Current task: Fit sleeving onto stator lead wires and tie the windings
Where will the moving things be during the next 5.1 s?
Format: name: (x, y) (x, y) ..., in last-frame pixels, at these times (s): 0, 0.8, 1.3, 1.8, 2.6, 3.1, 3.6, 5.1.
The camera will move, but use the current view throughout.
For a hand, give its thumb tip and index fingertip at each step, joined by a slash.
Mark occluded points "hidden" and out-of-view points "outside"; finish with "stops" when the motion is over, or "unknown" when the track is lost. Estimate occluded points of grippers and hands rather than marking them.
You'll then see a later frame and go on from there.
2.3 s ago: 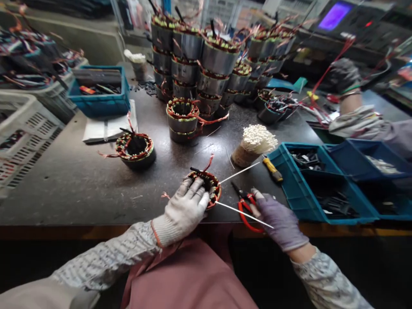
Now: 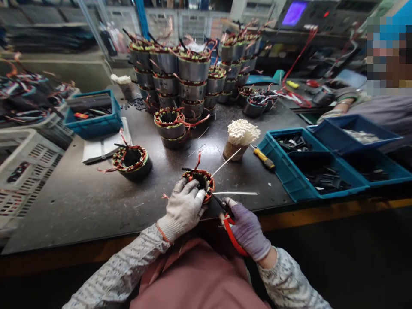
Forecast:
copper-wound stator: (198, 188) (198, 187) (193, 184) (125, 152) (123, 136) stops
copper-wound stator: (170, 123) (170, 123) (170, 123) (170, 123) (172, 121) (194, 177) (196, 187) (195, 181)
red-handled scissors: (230, 221) (232, 207) (239, 206) (238, 197) (253, 182) stops
white cable tie: (227, 161) (231, 171) (223, 156) (223, 156) (223, 156) hidden hidden hidden
white cable tie: (236, 193) (227, 184) stops
left hand: (205, 205)/(204, 192) (198, 208)/(200, 195) (205, 197)/(205, 171) (136, 160)/(130, 136) (180, 126)/(176, 110) (193, 200)/(205, 178) (160, 176)/(162, 174) (196, 201)/(204, 178)
right hand: (225, 213)/(222, 199) (226, 202)/(221, 189) (241, 205)/(239, 196) (238, 194)/(236, 189) (235, 194)/(227, 191) (219, 190)/(217, 182) (222, 166)/(219, 175) unknown

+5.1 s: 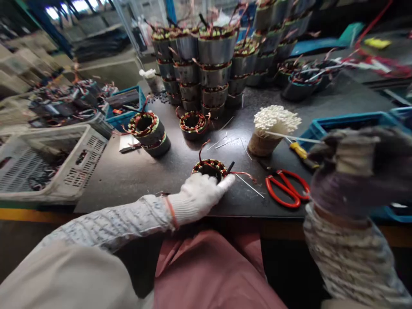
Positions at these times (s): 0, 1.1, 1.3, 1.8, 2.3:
left hand: (210, 197)/(221, 174) (209, 195)/(214, 170) (210, 188)/(212, 171) (214, 191)/(221, 192) (215, 194)/(223, 190)

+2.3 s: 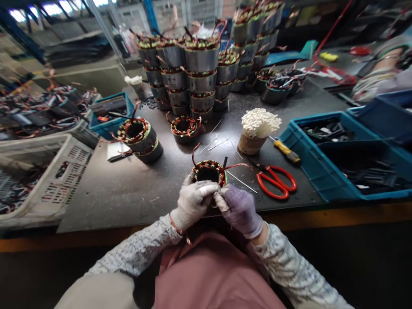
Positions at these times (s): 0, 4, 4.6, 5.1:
copper-wound stator: (209, 178) hidden (210, 168) (207, 173)
white cable tie: (218, 196) hidden (226, 187) (238, 180)

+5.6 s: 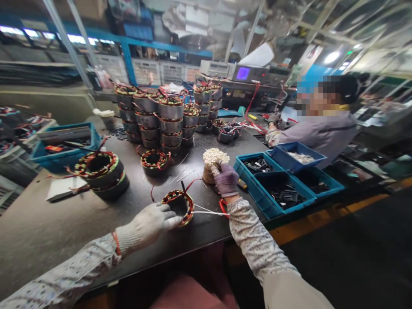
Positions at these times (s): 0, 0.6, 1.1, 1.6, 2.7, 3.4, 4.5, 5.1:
white cable tie: (211, 213) (214, 210) (215, 204) (216, 203) (217, 205) stops
white cable tie: hidden hidden hidden (197, 230) (184, 232) (187, 234) (188, 233) (183, 213)
left hand: (170, 220)/(180, 220) (172, 223)/(184, 221) (178, 225)/(185, 219) (180, 224)/(185, 213) (183, 223)/(187, 223) (183, 224)/(188, 223) (181, 224)/(188, 223) (181, 225)/(185, 224)
right hand: (212, 165)/(215, 163) (233, 153)/(228, 156) (219, 162)/(218, 158) (224, 266)/(217, 267) (189, 238)/(188, 239) (186, 234)/(185, 237) (183, 225)/(185, 224) (186, 188)/(185, 205)

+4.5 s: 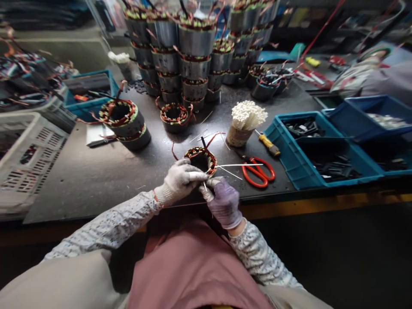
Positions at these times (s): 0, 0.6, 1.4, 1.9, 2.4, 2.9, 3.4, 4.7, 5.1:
copper-wound stator: (200, 164) (194, 162) (197, 168) (200, 163) (199, 163) (195, 161) (209, 164) (199, 162) (198, 161)
white cable tie: (239, 165) (243, 165) (227, 145) (221, 130) (222, 133) (218, 130) hidden (220, 137) (221, 132)
white cable tie: (206, 187) (204, 168) (229, 169) (233, 148) (233, 152) (229, 150) (243, 158) (235, 155) (234, 152)
white cable tie: hidden hidden (259, 125) (214, 196) (211, 195) (198, 184) hidden (205, 185) (204, 184)
left hand: (200, 179)/(206, 179) (200, 180)/(203, 179) (185, 179)/(199, 177) (199, 175)/(205, 169) (197, 177)/(204, 167) (198, 176)/(205, 164) (210, 180)/(215, 175) (203, 173)/(208, 172) (201, 175)/(207, 174)
right hand: (202, 180)/(203, 179) (209, 143)/(206, 160) (296, 110)/(284, 99) (223, 230)/(216, 227) (223, 226)/(216, 223) (207, 205)/(200, 201) (208, 194)/(208, 186) (208, 228)/(208, 231) (204, 192)/(203, 184)

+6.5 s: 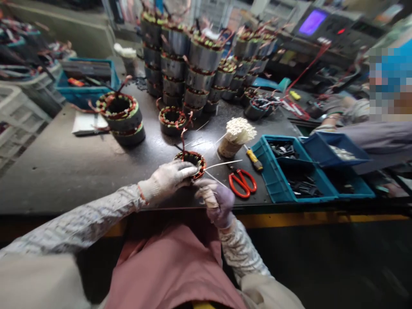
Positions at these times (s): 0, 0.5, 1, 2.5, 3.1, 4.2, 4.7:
copper-wound stator: (191, 167) (185, 169) (187, 174) (183, 176) (183, 173) (111, 99) (103, 92)
red-handled scissors: (239, 180) (239, 180) (236, 185) (220, 209) (215, 198) (215, 192) (225, 185)
white cable tie: (224, 163) (223, 170) (220, 169) (215, 159) hidden hidden hidden
white cable tie: (194, 189) (194, 195) (194, 202) hidden hidden hidden hidden
left hand: (186, 184)/(194, 177) (184, 186)/(188, 185) (185, 189)/(188, 181) (178, 192)/(184, 186) (173, 189)/(184, 186) (115, 114)/(118, 85) (164, 132)/(172, 115)
right hand: (200, 197)/(195, 205) (195, 149)/(193, 160) (238, 194)/(238, 177) (217, 202)/(213, 188) (212, 194)/(207, 182) (219, 189)/(215, 182) (228, 184)/(226, 176)

